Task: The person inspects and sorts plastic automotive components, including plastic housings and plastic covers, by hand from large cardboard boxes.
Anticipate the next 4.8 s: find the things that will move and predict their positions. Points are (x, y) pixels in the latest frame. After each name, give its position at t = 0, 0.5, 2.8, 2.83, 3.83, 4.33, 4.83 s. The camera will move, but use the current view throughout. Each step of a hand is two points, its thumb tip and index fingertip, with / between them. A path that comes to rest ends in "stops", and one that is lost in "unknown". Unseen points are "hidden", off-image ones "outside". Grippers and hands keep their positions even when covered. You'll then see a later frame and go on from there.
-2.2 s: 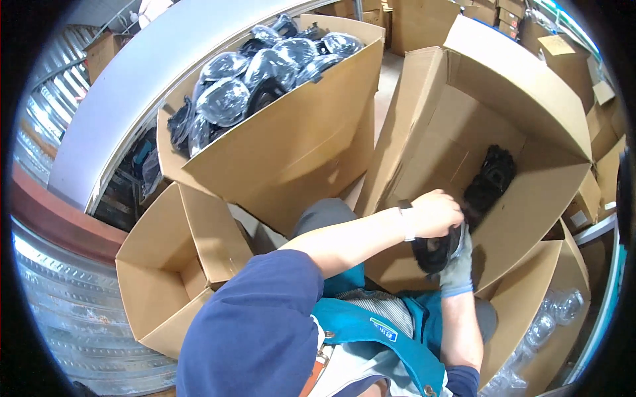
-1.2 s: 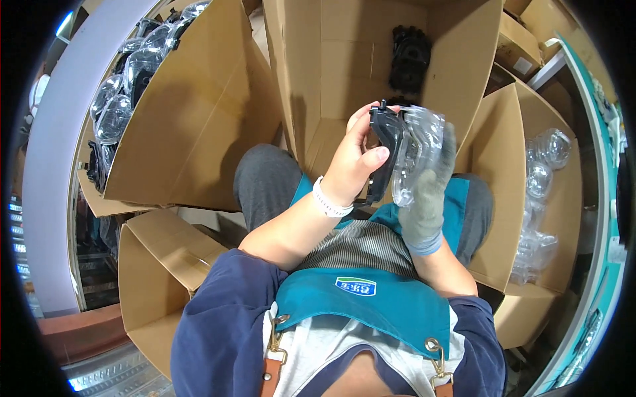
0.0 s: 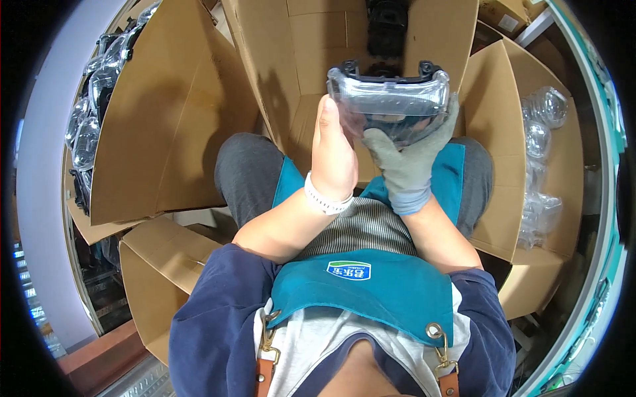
black plastic housing: (388, 97) (358, 107) (356, 133) (355, 135) (331, 135) (307, 136) (64, 78)
clear plastic cover: (388, 107) (342, 115) (350, 151) (349, 153) (322, 156) (301, 147) (66, 80)
left hand: (318, 99)/(357, 91) (293, 77)/(326, 68) (276, 102)/(312, 110) (276, 103)/(311, 111) (255, 106)/(291, 103) (244, 125)/(272, 101) (43, 100)/(56, 74)
right hand: (366, 134)/(444, 93) (376, 153)/(384, 139) (373, 172)/(399, 130) (372, 181)/(402, 127) (365, 168)/(381, 110) (321, 173)/(343, 142) (352, 140)/(350, 126)

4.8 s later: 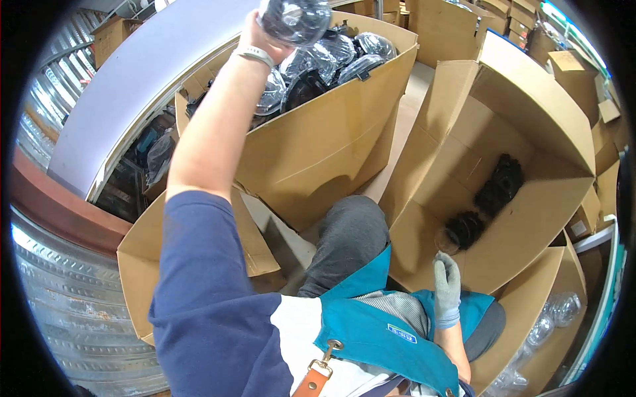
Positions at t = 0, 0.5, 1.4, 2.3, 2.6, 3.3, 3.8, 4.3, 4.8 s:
black plastic housing: (295, 17) (313, 68) hidden hidden hidden hidden hidden hidden hidden
clear plastic cover: (295, 21) (313, 70) hidden hidden hidden hidden hidden hidden hidden
black plastic housing: (465, 229) (465, 229) (465, 229) (465, 226) (465, 207) (478, 220) (471, 212) (481, 215) (483, 215)
clear plastic cover: (447, 241) (447, 241) (447, 241) (455, 238) (458, 236) (497, 207) (501, 208) (490, 214) (489, 217)
left hand: (265, 7)/(290, 3) (320, 63)/(308, 34) (450, 253)/(449, 254) (452, 229)/(447, 215) (457, 204)/(454, 188) (468, 171)/(485, 194) (464, 175)/(487, 195) (481, 207)/(488, 203) (488, 211)/(493, 195)
right hand: (437, 266)/(440, 256) (434, 270)/(436, 264) (509, 236)/(504, 234) (430, 237)/(448, 236) (449, 231)/(457, 242) (488, 228)/(511, 202) (476, 229)/(518, 209) (466, 233)/(501, 214) (475, 229)/(500, 212)

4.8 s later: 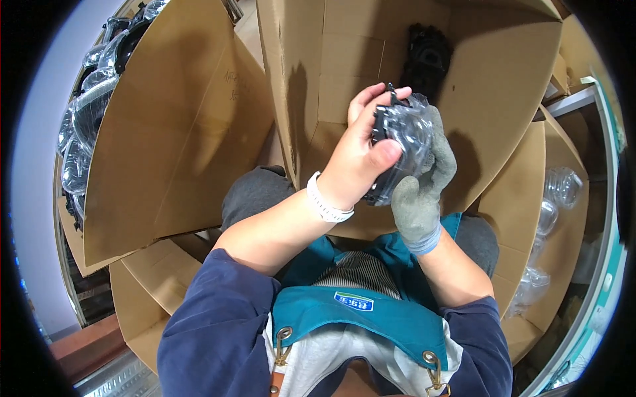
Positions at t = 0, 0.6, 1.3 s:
black plastic housing: (394, 145) (396, 143) (389, 126)
clear plastic cover: (405, 147) (404, 138) (402, 131)
left hand: (394, 146)/(405, 97) (402, 139)/(405, 101) (351, 96)/(378, 92)
right hand: (391, 171)/(430, 118) (395, 172)/(420, 115) (414, 137)/(424, 108)

